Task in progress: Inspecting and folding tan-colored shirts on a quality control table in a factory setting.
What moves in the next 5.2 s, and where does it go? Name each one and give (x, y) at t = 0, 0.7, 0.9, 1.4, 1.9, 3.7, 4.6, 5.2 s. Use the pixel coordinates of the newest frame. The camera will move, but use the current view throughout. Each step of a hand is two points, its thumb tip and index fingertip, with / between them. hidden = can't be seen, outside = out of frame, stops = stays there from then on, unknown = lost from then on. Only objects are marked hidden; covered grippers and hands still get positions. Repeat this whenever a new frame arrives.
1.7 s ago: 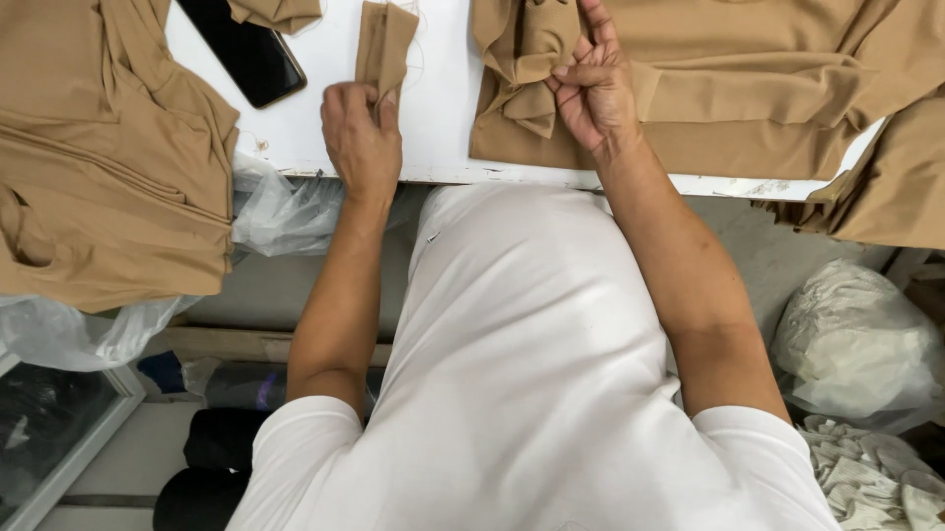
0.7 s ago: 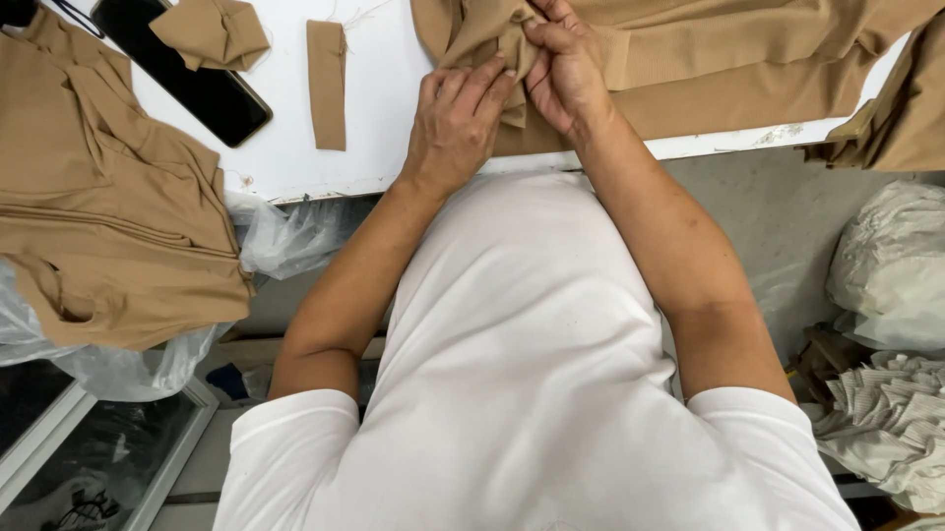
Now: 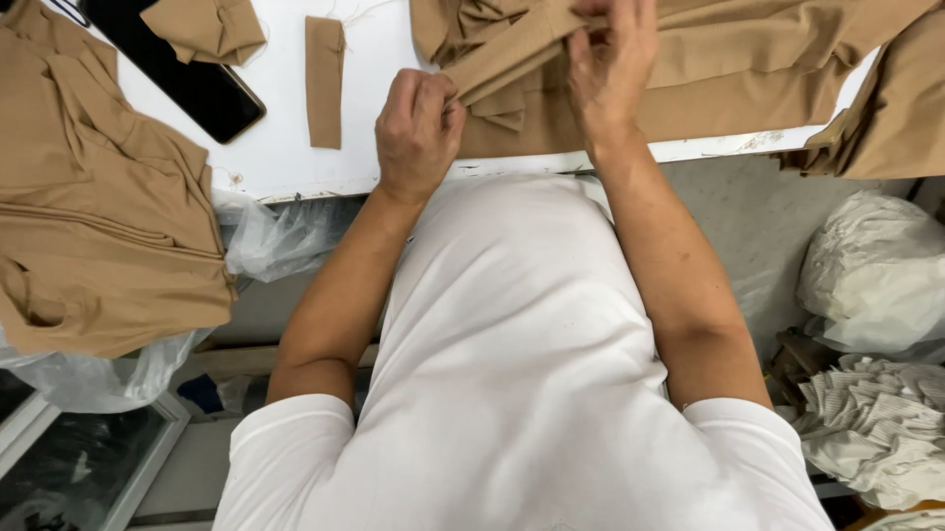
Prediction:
bunch of tan fabric bands: (512, 52) (516, 81) (497, 70) outside outside outside (510, 69) (516, 83)
left hand: (436, 97)/(450, 93) (457, 104)/(462, 86) (421, 56)/(424, 48) outside outside unknown
right hand: (588, 37)/(581, 8) (570, 67)/(552, 56) (567, 64)/(553, 59) outside outside (520, 21)/(531, 5) (515, 68)/(541, 40) (532, 71)/(529, 68)

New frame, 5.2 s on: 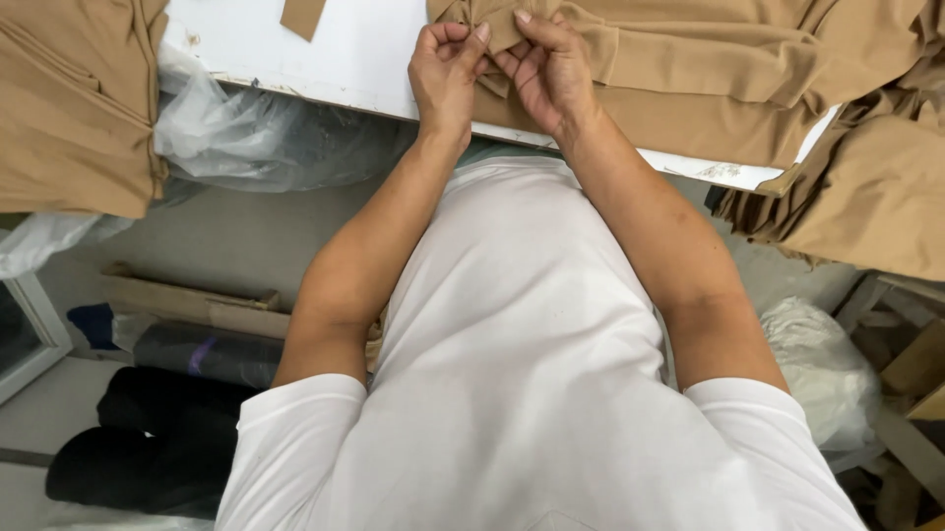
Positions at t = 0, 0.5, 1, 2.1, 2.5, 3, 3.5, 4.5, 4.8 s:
tan shirt: (679, 44) (679, 44) (679, 44) (679, 44) (679, 44) (679, 44) (679, 44) outside outside
short tan fabric strip: (303, 15) (303, 15) (303, 15) (303, 15) (303, 15) outside (657, 4) (657, 4) hidden
bunch of tan fabric bands: (499, 22) (497, 22) (503, 21) (676, 15) (665, 18) outside (647, 5) (647, 5) hidden
left hand: (484, 26)/(466, 36) (482, 32)/(450, 27) (474, 27)/(445, 35) outside outside outside (597, 25)/outside (488, 0)/outside outside
right hand: (516, 10)/(514, 8) (510, 9)/outside (536, 0)/outside (672, 19)/(686, 13) (667, 15)/(681, 20) outside (774, 88)/(820, 82) (831, 110)/(888, 86) (632, 42)/(660, 14)

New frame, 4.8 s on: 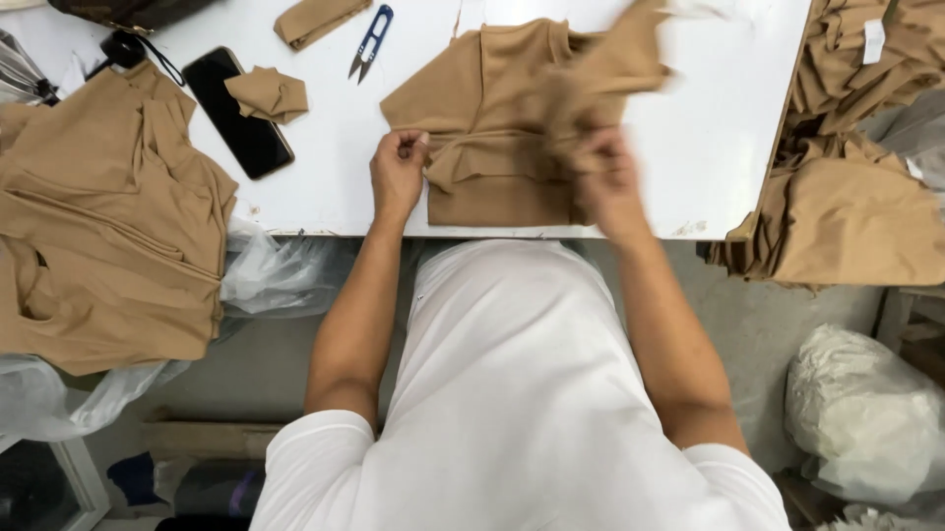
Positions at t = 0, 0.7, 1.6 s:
tan shirt: (532, 125) (543, 132) outside
left hand: (423, 137)/(420, 138) (469, 162)/(442, 123) unknown
right hand: (576, 166)/(591, 146) (551, 159)/(562, 134) outside

